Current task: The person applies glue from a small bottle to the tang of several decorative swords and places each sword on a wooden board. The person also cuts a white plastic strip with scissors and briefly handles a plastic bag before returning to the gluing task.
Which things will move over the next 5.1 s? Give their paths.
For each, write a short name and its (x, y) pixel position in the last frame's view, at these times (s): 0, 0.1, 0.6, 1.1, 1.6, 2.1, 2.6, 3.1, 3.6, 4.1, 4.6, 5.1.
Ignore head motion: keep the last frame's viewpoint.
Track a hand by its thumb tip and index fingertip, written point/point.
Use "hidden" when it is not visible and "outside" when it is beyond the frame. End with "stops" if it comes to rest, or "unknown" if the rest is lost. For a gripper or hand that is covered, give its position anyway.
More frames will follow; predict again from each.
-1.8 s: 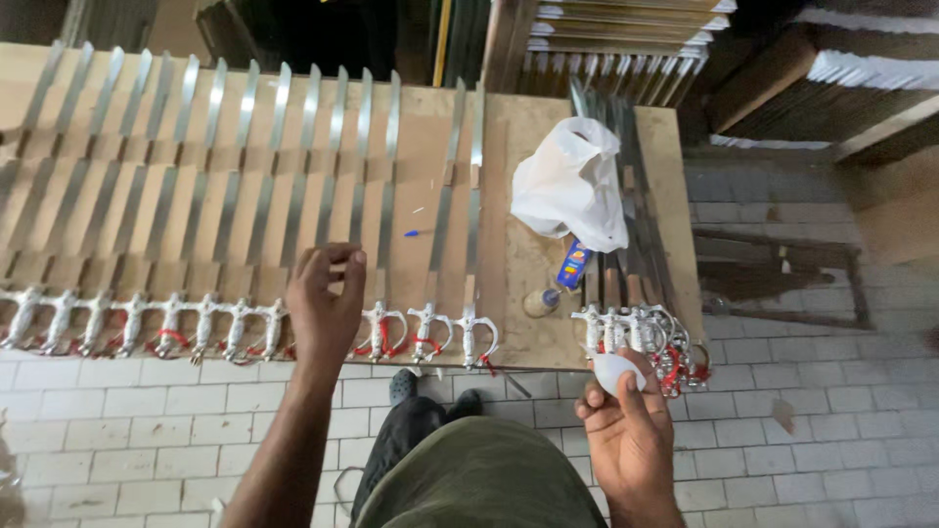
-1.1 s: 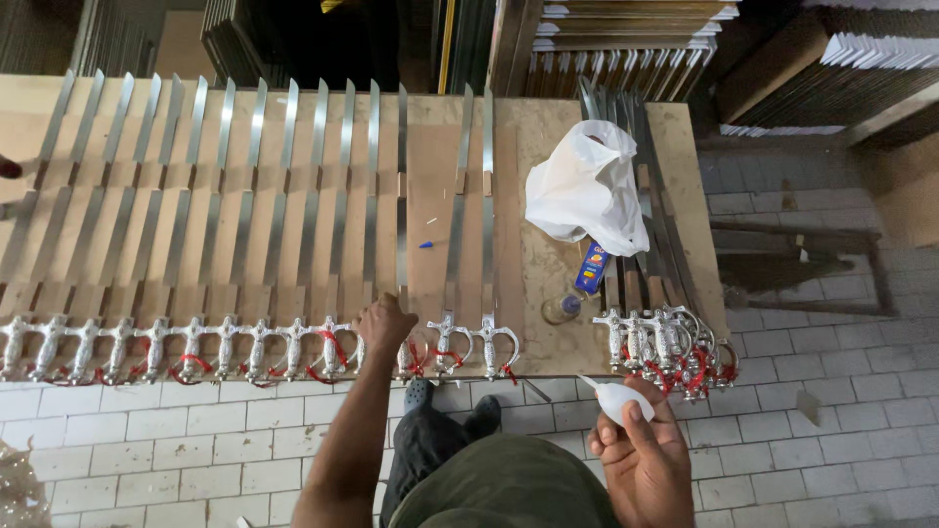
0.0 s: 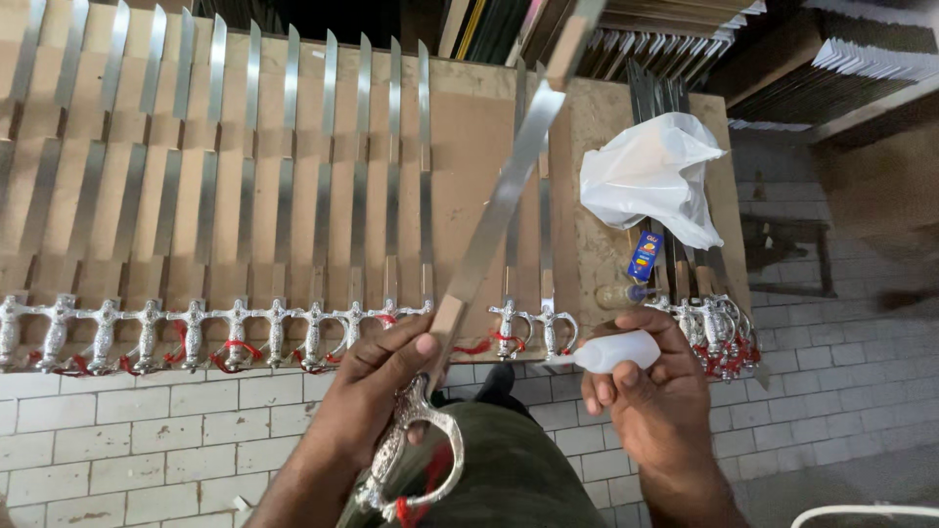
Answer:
small white glue bottle: (615, 352) (610, 364) (597, 392) (623, 385) (656, 385) (651, 383) (651, 384) (676, 376) (670, 391) (623, 402) (675, 370) (688, 381)
silver-hilted sword with red tassel: (502, 198) (542, 195) (642, 232) (637, 260) (664, 251) (663, 263) (664, 270) (662, 288) (668, 255) (672, 299) (677, 282) (703, 234)
left hand: (426, 340)/(451, 324) (437, 355)/(468, 345) (471, 387)/(516, 370) (479, 398)/(518, 393) (486, 383)/(523, 406) (502, 381)/(534, 396) (507, 380)/(539, 390) (508, 398)/(523, 420) (514, 462)/(528, 409) (528, 468)/(542, 425) (520, 465)/(543, 410) (496, 446)/(515, 393)
right hand: (631, 365)/(623, 323) (627, 382)/(620, 330) (590, 419)/(604, 330) (607, 408)/(636, 319) (635, 404)/(672, 319) (631, 402)/(676, 317) (632, 402)/(664, 324) (656, 394)/(701, 321) (668, 417)/(688, 331) (613, 430)/(620, 331) (661, 390)/(689, 294) (667, 398)/(726, 326)

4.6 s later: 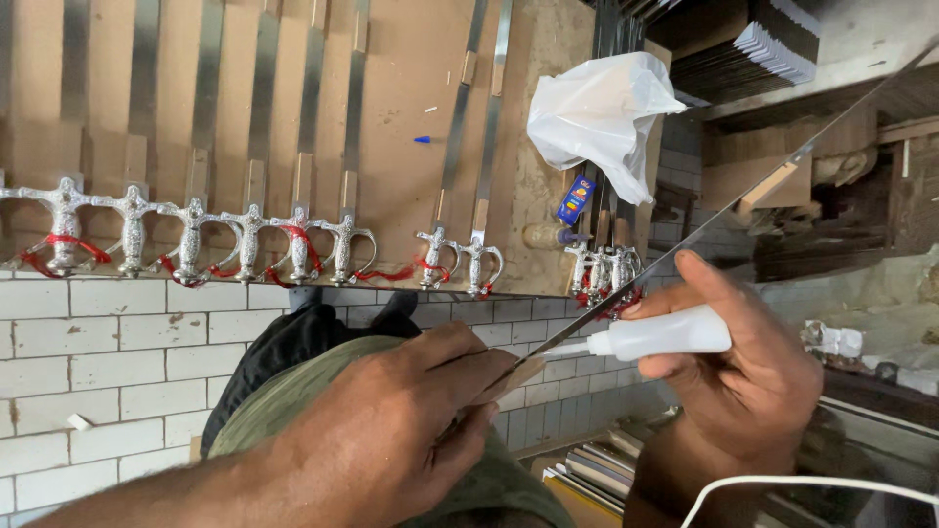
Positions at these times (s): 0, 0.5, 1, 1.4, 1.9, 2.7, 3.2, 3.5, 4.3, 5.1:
small white glue bottle: (660, 336) (661, 345) (648, 383) (648, 376) (594, 428) (617, 384) (612, 316) (568, 246) (544, 300) (586, 386)
silver-hilted sword with red tassel: (682, 245) (723, 196) (678, 177) (629, 145) (544, 162) (527, 149) (511, 147) (503, 176) (390, 200) (290, 349)
left hand: (484, 425)/(514, 366) (463, 407)/(486, 346) (436, 418)/(451, 359) (439, 378)/(444, 323) (507, 376)/(512, 250) (455, 290)/(454, 251) (383, 295)/(398, 263) (315, 352)/(337, 287) (352, 240)/(356, 237) (381, 370)/(366, 346)
right hand: (638, 354)/(694, 260) (639, 361)/(706, 294) (612, 389)/(709, 322) (626, 394)/(698, 329) (546, 426)/(642, 435) (601, 384)/(667, 369) (629, 336)/(614, 299) (590, 265)/(568, 220) (556, 321)/(541, 282) (561, 395)/(595, 353)

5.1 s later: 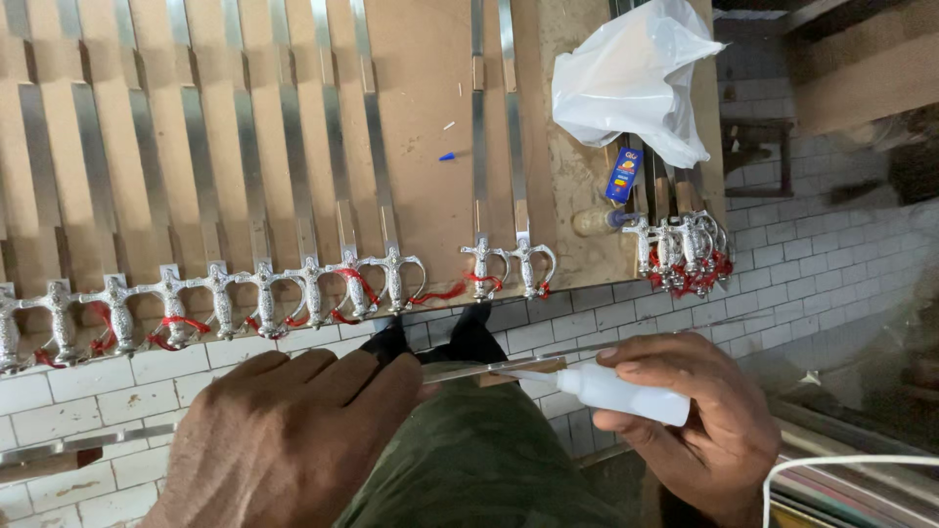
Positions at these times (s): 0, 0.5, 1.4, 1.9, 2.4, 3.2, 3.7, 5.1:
small white glue bottle: (624, 393) (657, 386) (619, 382) (597, 368) (626, 372) (641, 409) (619, 424) (583, 382)
silver-hilted sword with red tassel: (323, 399) (323, 396) (338, 350) (352, 356) (345, 354) (375, 382) (367, 385) (475, 366)
left hand: (409, 405)/(394, 384) (387, 404)/(383, 379) (416, 329)/(385, 363) (436, 332)/(403, 369) (428, 329)/(400, 357) (388, 386)/(384, 377) (381, 390)/(381, 369) (503, 350)/(492, 369)
right hand: (599, 406)/(627, 356) (632, 398)/(661, 360) (593, 396)/(630, 356) (574, 384)/(606, 343) (595, 378)/(636, 349) (604, 418)/(666, 389) (581, 435)/(642, 412) (552, 390)/(585, 380)

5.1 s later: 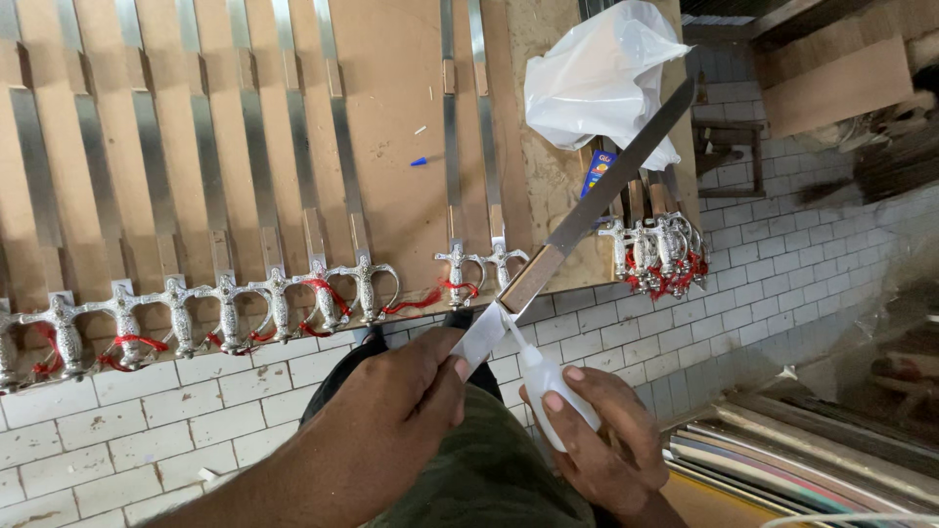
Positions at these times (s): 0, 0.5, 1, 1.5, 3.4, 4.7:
small white glue bottle: (555, 393) (589, 393) (641, 393) (693, 407) (437, 462) outside
silver-hilted sword with red tassel: (440, 381) (395, 318) (375, 151) (413, 133) hidden (397, 159)
left hand: (469, 364)/(459, 383) (417, 299)/(420, 310) (382, 132)/(393, 124) (418, 149)/(394, 99) (181, 376)/(148, 354) outside
right hand: (524, 401)/(555, 392) (559, 393)/(600, 380) (623, 396)/(652, 382) (679, 408)/(701, 396) (455, 478)/(449, 460) outside

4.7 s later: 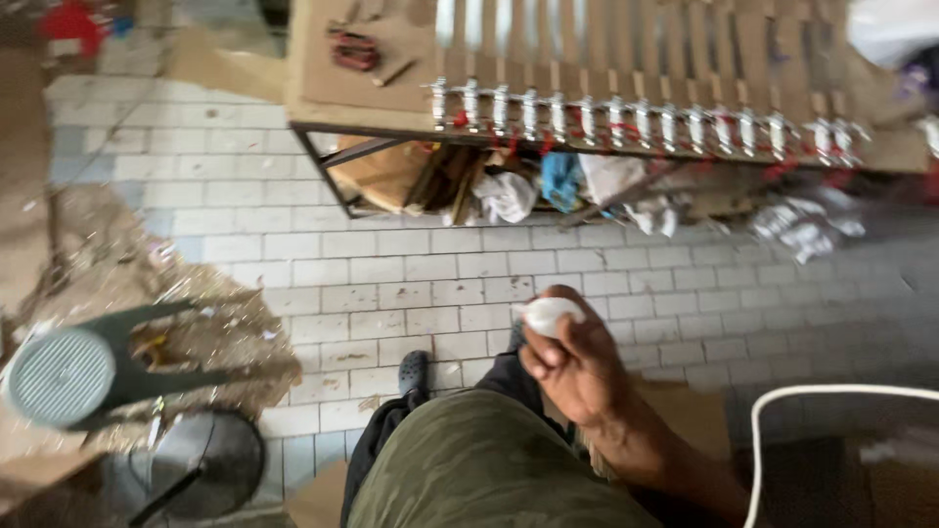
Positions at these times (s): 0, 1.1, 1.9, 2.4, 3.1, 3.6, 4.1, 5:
small white glue bottle: (550, 314) (674, 314) outside outside outside outside outside outside
silver-hilted sword with red tassel: (781, 51) (781, 51) (781, 51) (790, 43) (794, 42) outside outside outside
left hand: (166, 466)/(146, 485) (439, 319)/(423, 307) (709, 231)/(700, 223) (797, 134)/(776, 112) (811, 106)/(794, 106) outside/(934, 56) outside outside
right hand: (574, 323)/(548, 301) (697, 325)/(667, 306) outside/(931, 339) outside outside outside outside outside

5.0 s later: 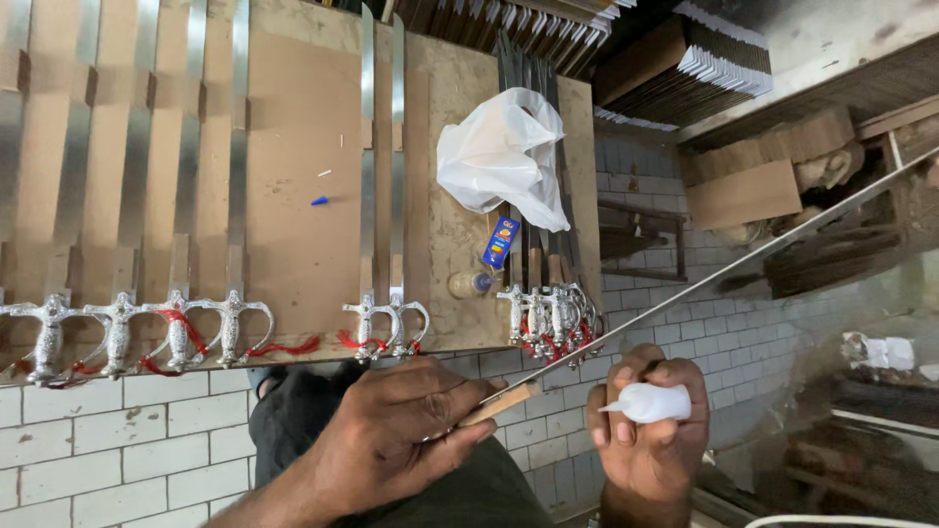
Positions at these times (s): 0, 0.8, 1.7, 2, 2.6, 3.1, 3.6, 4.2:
small white glue bottle: (650, 403) (631, 420) (586, 387) (584, 398) (609, 422) (618, 410) (590, 392) (505, 404)
silver-hilted sword with red tassel: (719, 271) (745, 296) (336, 177) (345, 180) stops
silver-hilted sword with red tassel: (238, 169) (238, 169) (238, 169) (238, 169) (238, 169) (238, 169) (241, 170) (210, 180)
small blue bottle cap: (318, 201) (318, 201) (318, 201) (318, 201) (364, 223) (473, 237) stops
left hand: (482, 435)/(488, 392) (474, 454)/(482, 417) (341, 272)/(330, 262) (323, 243)/(319, 242) (373, 222)/(370, 213) (255, 269)/(212, 246) (266, 275)/(260, 257) (198, 295)/(217, 284)
right hand: (670, 429)/(658, 375) (611, 442)/(639, 398) (594, 405)/(594, 373) (592, 411)/(592, 382) (620, 430)/(616, 407) (631, 422)/(624, 405) (601, 409)/(597, 380) (517, 424)/(518, 387)

